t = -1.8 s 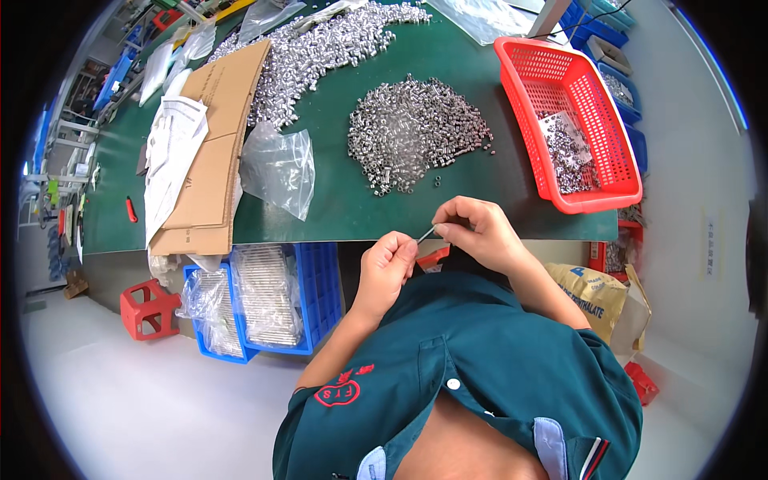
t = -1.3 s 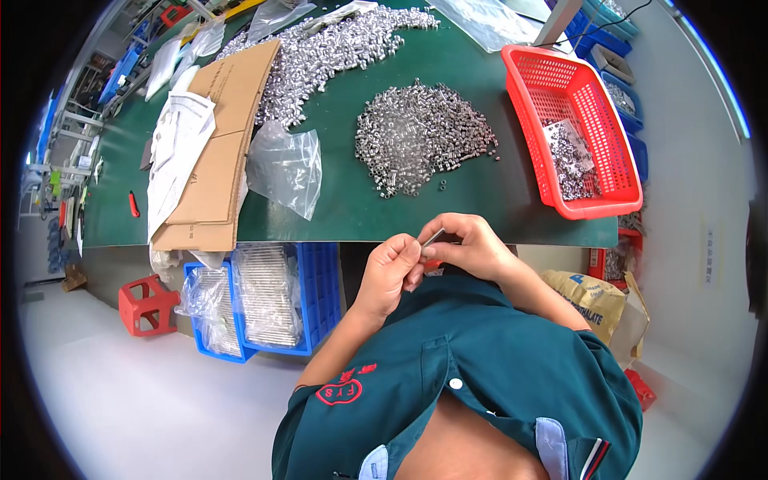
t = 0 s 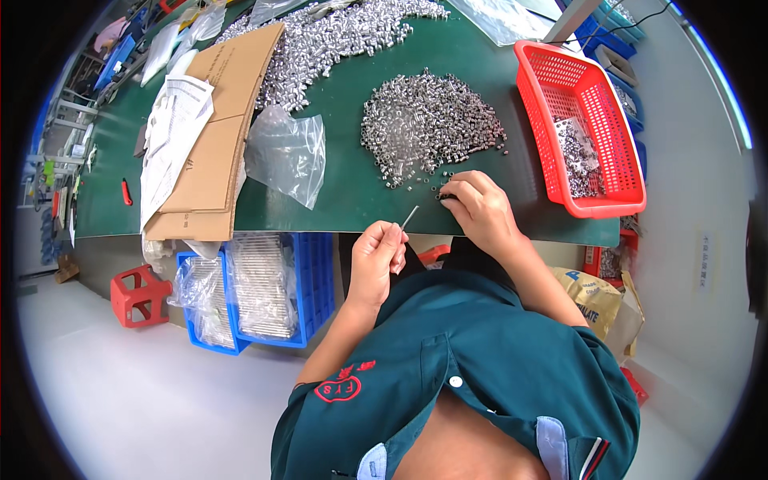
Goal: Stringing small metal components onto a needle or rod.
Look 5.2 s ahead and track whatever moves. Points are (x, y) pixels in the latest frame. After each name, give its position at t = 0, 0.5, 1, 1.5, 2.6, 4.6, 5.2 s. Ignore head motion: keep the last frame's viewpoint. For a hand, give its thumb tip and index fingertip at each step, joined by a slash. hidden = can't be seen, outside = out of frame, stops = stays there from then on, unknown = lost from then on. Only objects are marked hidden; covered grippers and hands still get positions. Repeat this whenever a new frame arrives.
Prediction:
thin metal rod: (409, 217) (409, 220) (409, 223) (416, 233) (416, 235) (414, 231) (426, 235)
right hand: (450, 202)/(450, 193) (425, 187)/(424, 179) (429, 215)/(429, 207) (430, 229)/(434, 222) (424, 243)/(428, 226) (429, 213)/(428, 219) (444, 229)/(443, 222)

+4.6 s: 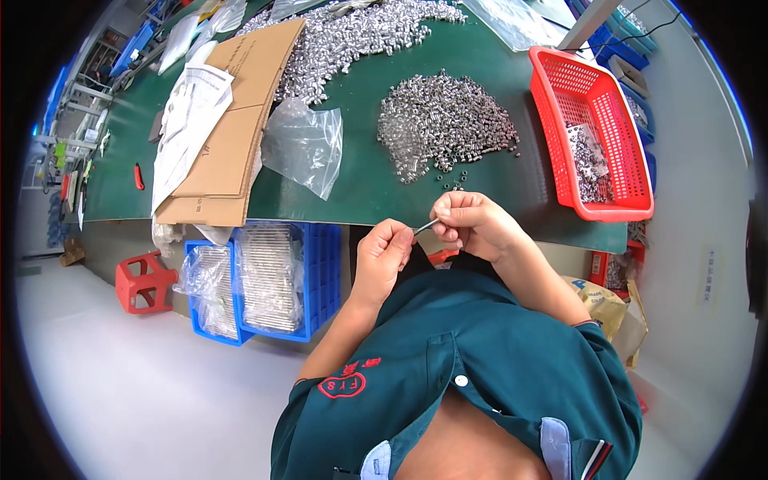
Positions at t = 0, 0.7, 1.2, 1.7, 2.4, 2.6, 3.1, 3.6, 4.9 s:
thin metal rod: (426, 226) (438, 230) (443, 230) (443, 227) (443, 223) (443, 222) (442, 226) (449, 231) (436, 224)
small metal ring: hidden hidden hidden hidden (472, 200) (459, 213) (454, 220) hidden hidden
left hand: (409, 228)/(410, 242) (423, 229)/(426, 245) (425, 229)/(428, 247) unknown
right hand: (442, 208)/(441, 215) (455, 226)/(455, 218) (463, 222)/(459, 209) (474, 194)/(470, 188) (480, 200)/(481, 194) (467, 214)/(463, 208) (463, 222)/(461, 216) (455, 241)/(451, 225) (486, 185)/(484, 175)

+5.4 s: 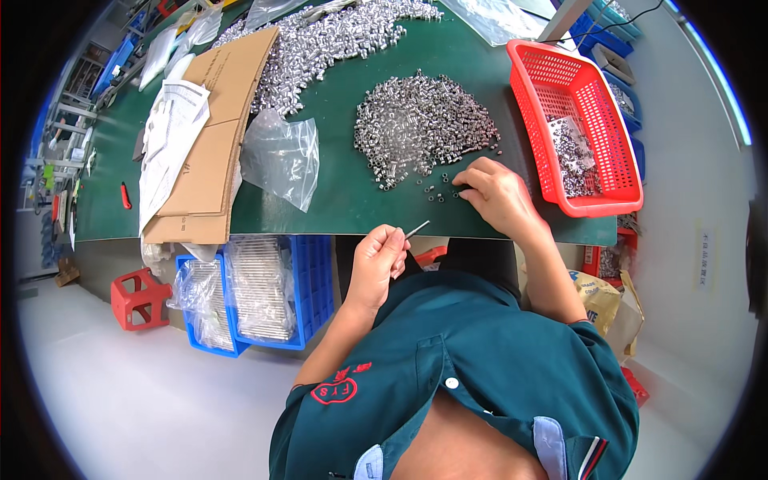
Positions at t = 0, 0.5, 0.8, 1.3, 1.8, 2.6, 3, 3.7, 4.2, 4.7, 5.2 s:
thin metal rod: (416, 229) (417, 229) (417, 229) (410, 229) (411, 229) (399, 248) (422, 267) (432, 274) (418, 257) (414, 259) (425, 231)
right hand: (468, 192)/(464, 182) (483, 185)/(483, 184) (476, 192)/(468, 181) (486, 207)/(480, 199) (698, 226)/(702, 219) (456, 194)/(457, 189) (439, 258)/(437, 255) (437, 279)/(437, 269) (461, 204)/(457, 195) (462, 199)/(462, 196) (463, 206)/(464, 205)

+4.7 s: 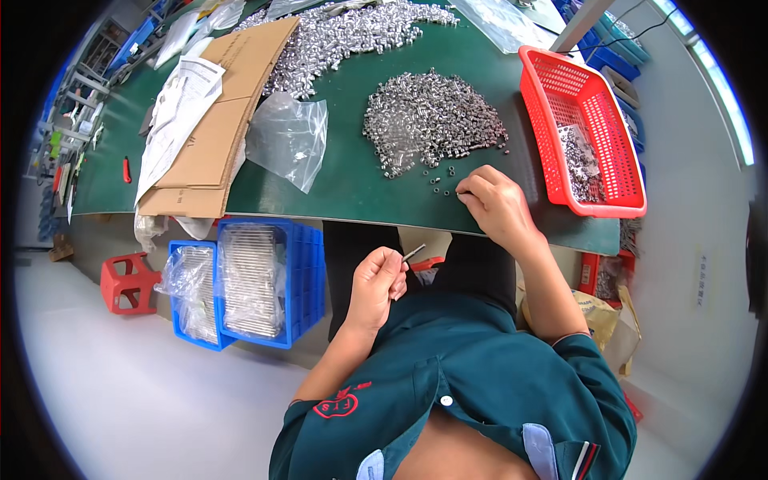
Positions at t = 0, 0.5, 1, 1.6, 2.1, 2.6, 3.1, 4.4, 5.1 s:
thin metal rod: (414, 252) (428, 223) (445, 200) (451, 202) (416, 197) (411, 206) (435, 215) (418, 220) (429, 226)
small metal ring: hidden hidden hidden hidden hidden (437, 180) (450, 208) hidden hidden
left hand: (396, 253)/(401, 269) (409, 225)/(415, 240) (427, 205)/(431, 221) (432, 203)/(436, 219) (399, 203)/(407, 218) (393, 211)/(401, 226) (416, 216)/(421, 231) (400, 222)/(405, 240) (412, 226)/(415, 244)
right hand: (467, 195)/(467, 191) (468, 200)/(469, 200) (464, 195)/(461, 191) (466, 200)/(464, 188) (463, 191)/(462, 180) (447, 181)/(442, 173) (457, 209)/(452, 202) (450, 197)/(451, 186) (449, 223)/(450, 215)

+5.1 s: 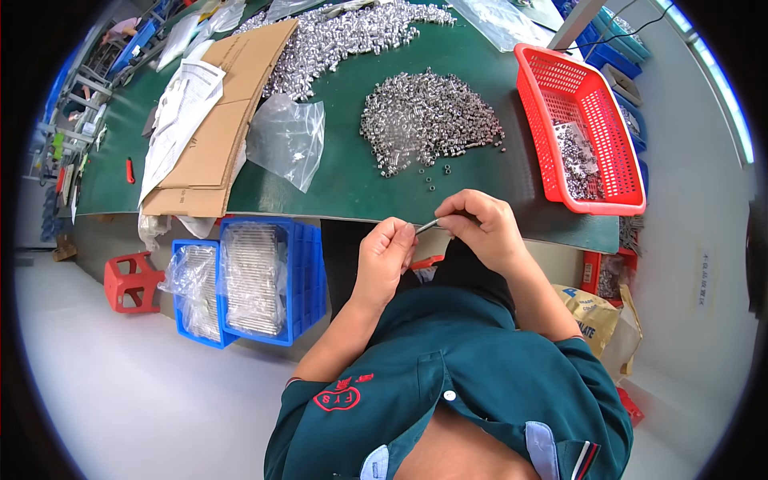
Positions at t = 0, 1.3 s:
thin metal rod: (426, 226) (581, 133)
left hand: (409, 226)/(412, 242) (570, 117)/(561, 139)
right hand: (445, 222)/(446, 214) (592, 149)/(598, 129)

